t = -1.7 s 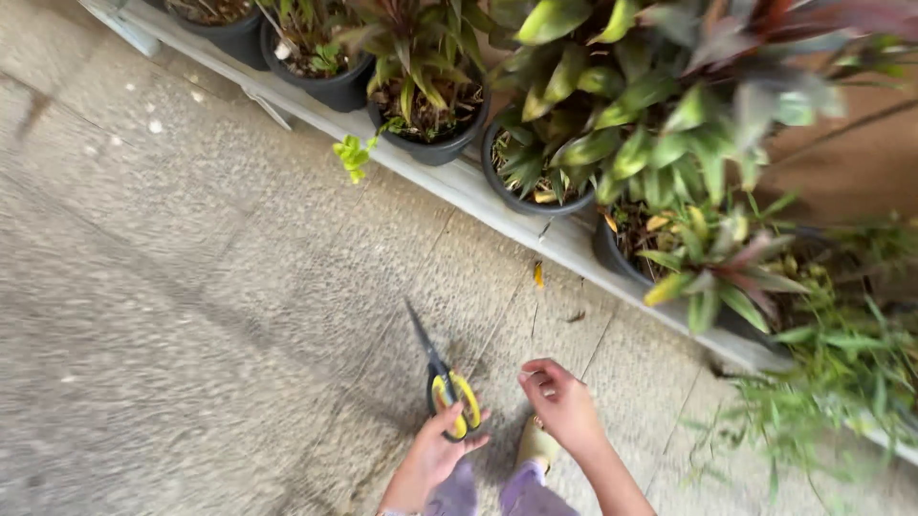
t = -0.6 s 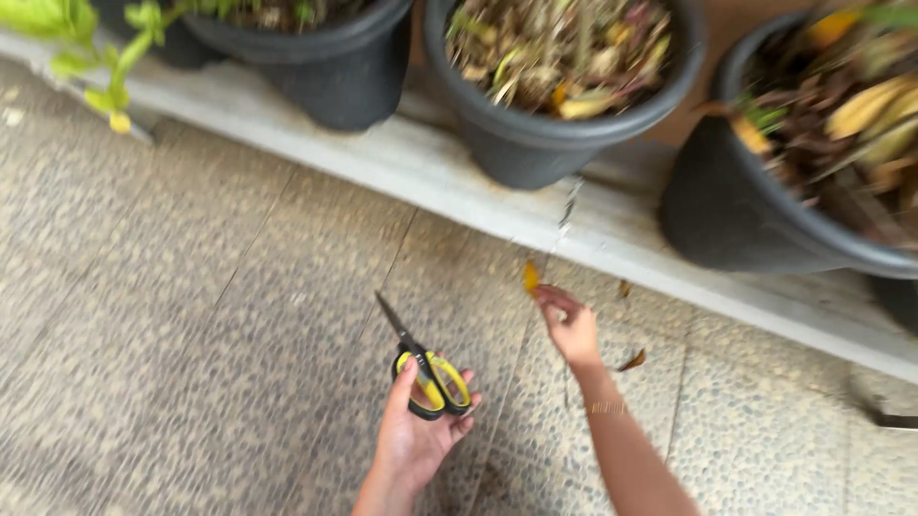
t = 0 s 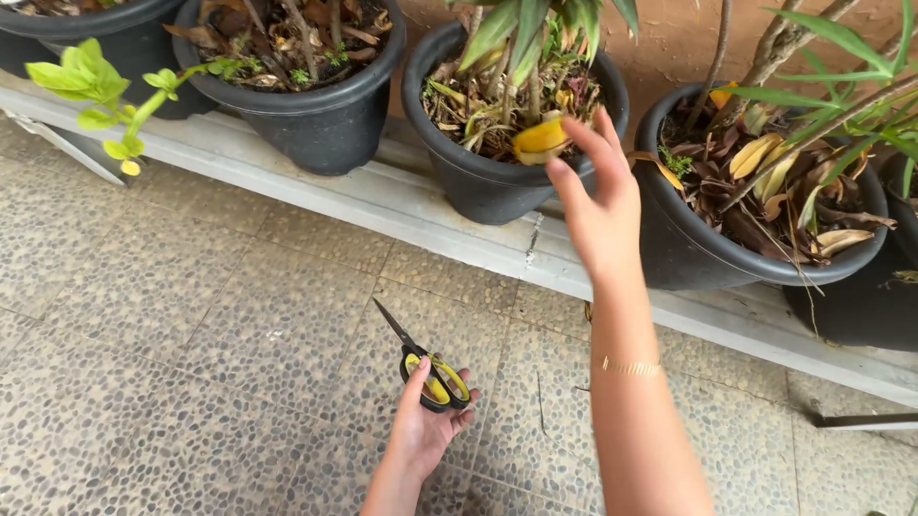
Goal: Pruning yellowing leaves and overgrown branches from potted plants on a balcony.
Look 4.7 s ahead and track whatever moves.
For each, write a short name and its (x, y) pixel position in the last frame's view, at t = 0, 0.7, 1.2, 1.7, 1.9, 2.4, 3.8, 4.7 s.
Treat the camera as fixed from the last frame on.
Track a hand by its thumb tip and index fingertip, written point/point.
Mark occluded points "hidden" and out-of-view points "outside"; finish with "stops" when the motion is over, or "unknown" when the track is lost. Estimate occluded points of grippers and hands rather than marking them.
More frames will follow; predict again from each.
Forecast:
black and yellow scissors: (413, 350) (427, 341) (425, 338) (432, 338) (434, 334) (455, 346) (424, 352) (389, 333)
dry brown leaf: (586, 364) (579, 364) (550, 343) (599, 69) hidden hidden hidden hidden
small withered yellow-brown leaf: (588, 311) (588, 311) (588, 311) (588, 311) (588, 311) (588, 311) (562, 343) hidden
left hand: (422, 361)/(443, 360) (429, 375)/(451, 361) (436, 374)/(450, 359) (448, 371)/(455, 363) (452, 367)/(456, 359) (469, 394)/(471, 368) (447, 393)/(440, 376) (411, 366)/(430, 357)
right hand: (550, 165)/(565, 123) (574, 356)/(590, 342) (564, 337)/(552, 332) (623, 56)/(608, 41) (578, 52)/(581, 43) (547, 338)/(561, 323) (562, 353)/(564, 346) (442, 374)/(436, 359)

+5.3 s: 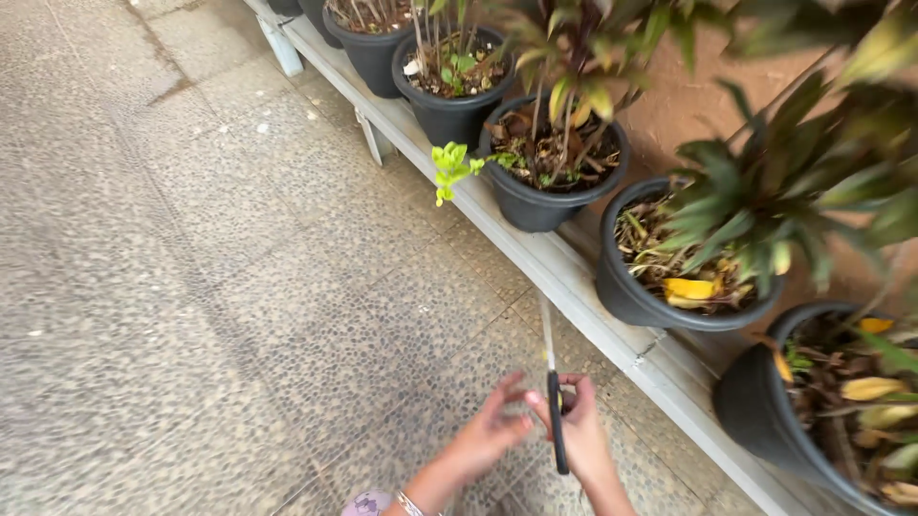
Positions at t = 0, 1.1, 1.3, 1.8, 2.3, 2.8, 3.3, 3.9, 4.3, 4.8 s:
black and yellow scissors: (552, 376) (522, 141) (490, 89) outside outside outside outside outside outside outside
left hand: (531, 421)/(518, 375) (298, 92)/(311, 134) (216, 17)/(247, 72) outside outside outside outside outside outside outside
right hand: (531, 390)/(554, 381) (450, 181)/(554, 251) (454, 127)/(521, 214) outside/(238, 33) outside outside outside outside outside outside

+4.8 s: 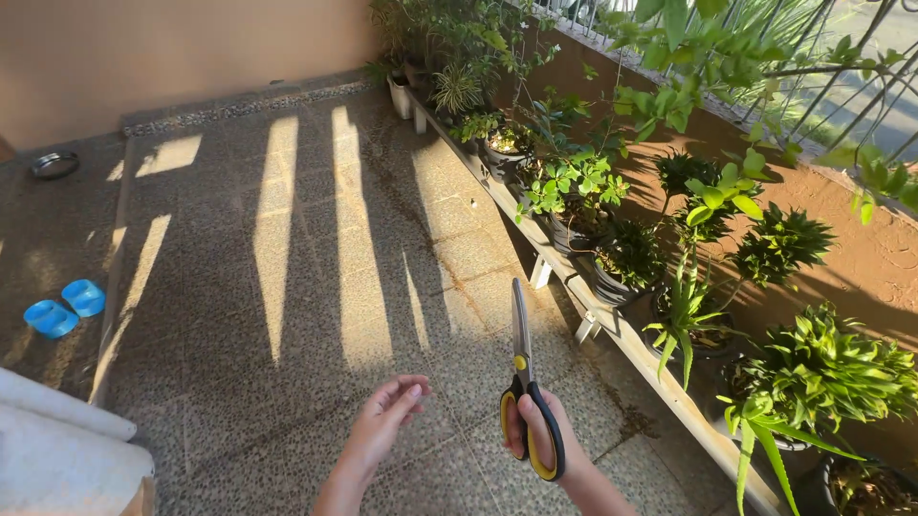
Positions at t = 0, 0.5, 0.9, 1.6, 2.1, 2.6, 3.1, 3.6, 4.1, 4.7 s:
black and yellow scissors: (522, 368) (479, 223) (397, 127) (373, 81) (330, 25) (304, 10) outside outside (337, 1) (354, 26)
left hand: (417, 388)/(430, 385) (396, 243)/(405, 246) (342, 166)/(352, 170) (331, 102)/(339, 109) (303, 61)/(312, 66) (270, 39)/(277, 44) (289, 10)/(296, 16) outside outside outside
right hand: (525, 394)/(518, 423) (477, 233)/(470, 256) (391, 133)/(391, 155) (358, 91)/(385, 89) (321, 35)/(341, 32) (295, 14)/(306, 27) outside/(318, 9) outside (326, 1)/(329, 13) (344, 26)/(343, 39)

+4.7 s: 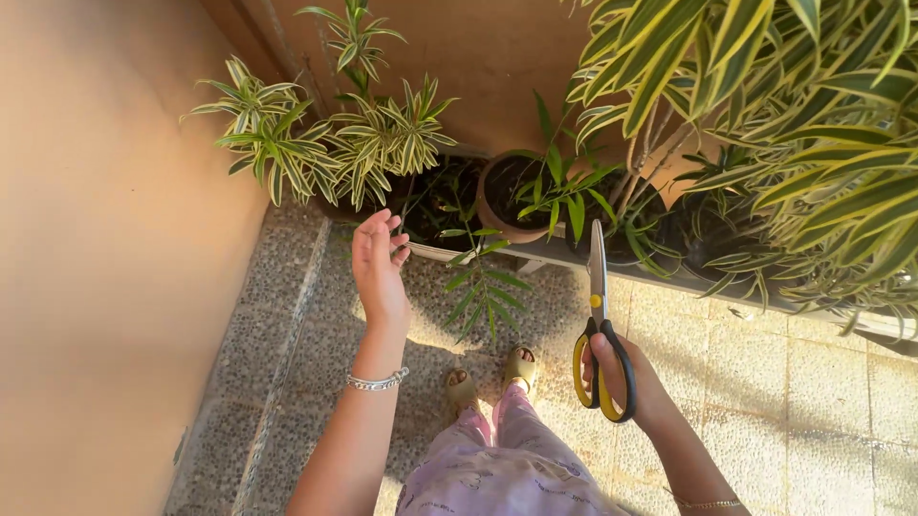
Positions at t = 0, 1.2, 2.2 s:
black and yellow scissors: (598, 307) (608, 272) (682, 296)
left hand: (382, 229)/(390, 220) (410, 229)/(417, 218) (549, 260)/(555, 251)
right hand: (594, 338)/(584, 359) (600, 295)/(596, 324) (660, 329)/(653, 346)

